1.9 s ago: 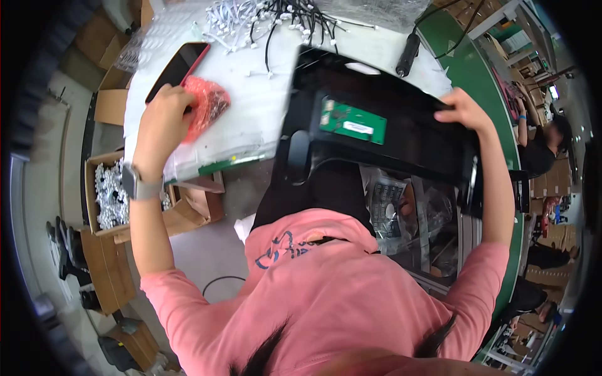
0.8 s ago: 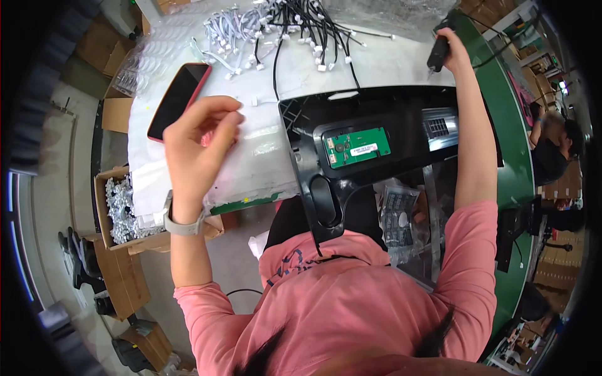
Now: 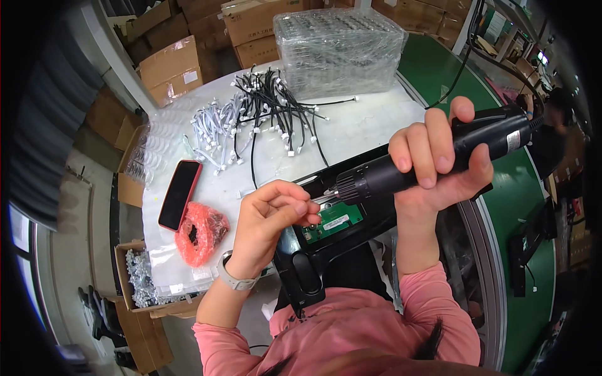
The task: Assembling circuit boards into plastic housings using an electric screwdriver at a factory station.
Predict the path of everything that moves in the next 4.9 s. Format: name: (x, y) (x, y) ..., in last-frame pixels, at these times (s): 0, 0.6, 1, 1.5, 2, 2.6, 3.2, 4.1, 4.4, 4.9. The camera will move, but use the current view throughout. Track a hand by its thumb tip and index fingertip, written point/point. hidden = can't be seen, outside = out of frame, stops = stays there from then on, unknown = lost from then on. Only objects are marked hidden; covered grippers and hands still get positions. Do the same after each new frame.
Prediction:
black electric screwdriver: (433, 155) (440, 158) (446, 154) (487, 160) (477, 167) (397, 194) (330, 189) (311, 201) (323, 179) (413, 80)
left hand: (306, 206)/(304, 197) (321, 227)/(316, 218) (344, 189)/(339, 166) (339, 28)/(326, 24) (335, 27)/(325, 23) (312, 195)/(314, 190) (305, 202)/(306, 198) (310, 201)/(317, 191) (313, 193)/(316, 183) (292, 210)/(306, 201)
right hand: (498, 155)/(472, 100) (465, 141)/(433, 105) (469, 127)/(447, 107) (490, 160)/(474, 140) (476, 163)/(462, 147) (444, 168)/(409, 133) (336, 163)/(331, 130) (285, 184)/(283, 159) (287, 182)/(285, 142) (395, 49)/(394, 58)

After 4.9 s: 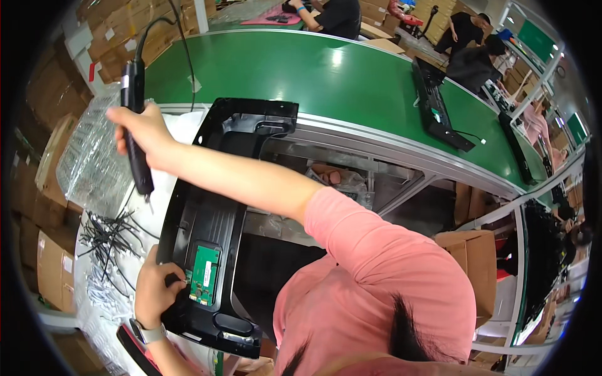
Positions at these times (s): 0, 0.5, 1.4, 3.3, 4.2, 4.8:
black electric screwdriver: (134, 127) (163, 154) (163, 154) (172, 143) (161, 114) (140, 232)
right hand: (111, 119)/(120, 122) (170, 70)/(160, 61) unknown

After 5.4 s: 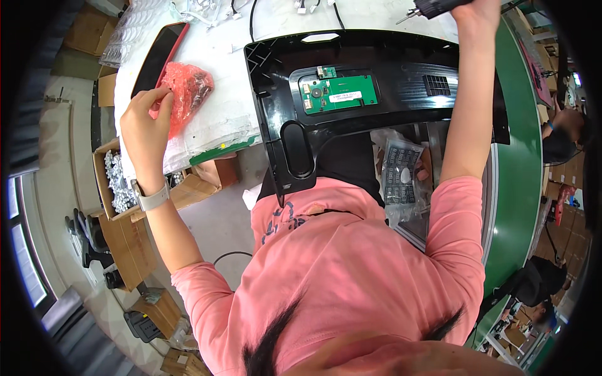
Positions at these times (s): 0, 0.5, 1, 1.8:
black electric screwdriver: (447, 4) (424, 12) (423, 1) (423, 1)
left hand: (169, 93)/(167, 91) (190, 33)/(195, 29) outside outside

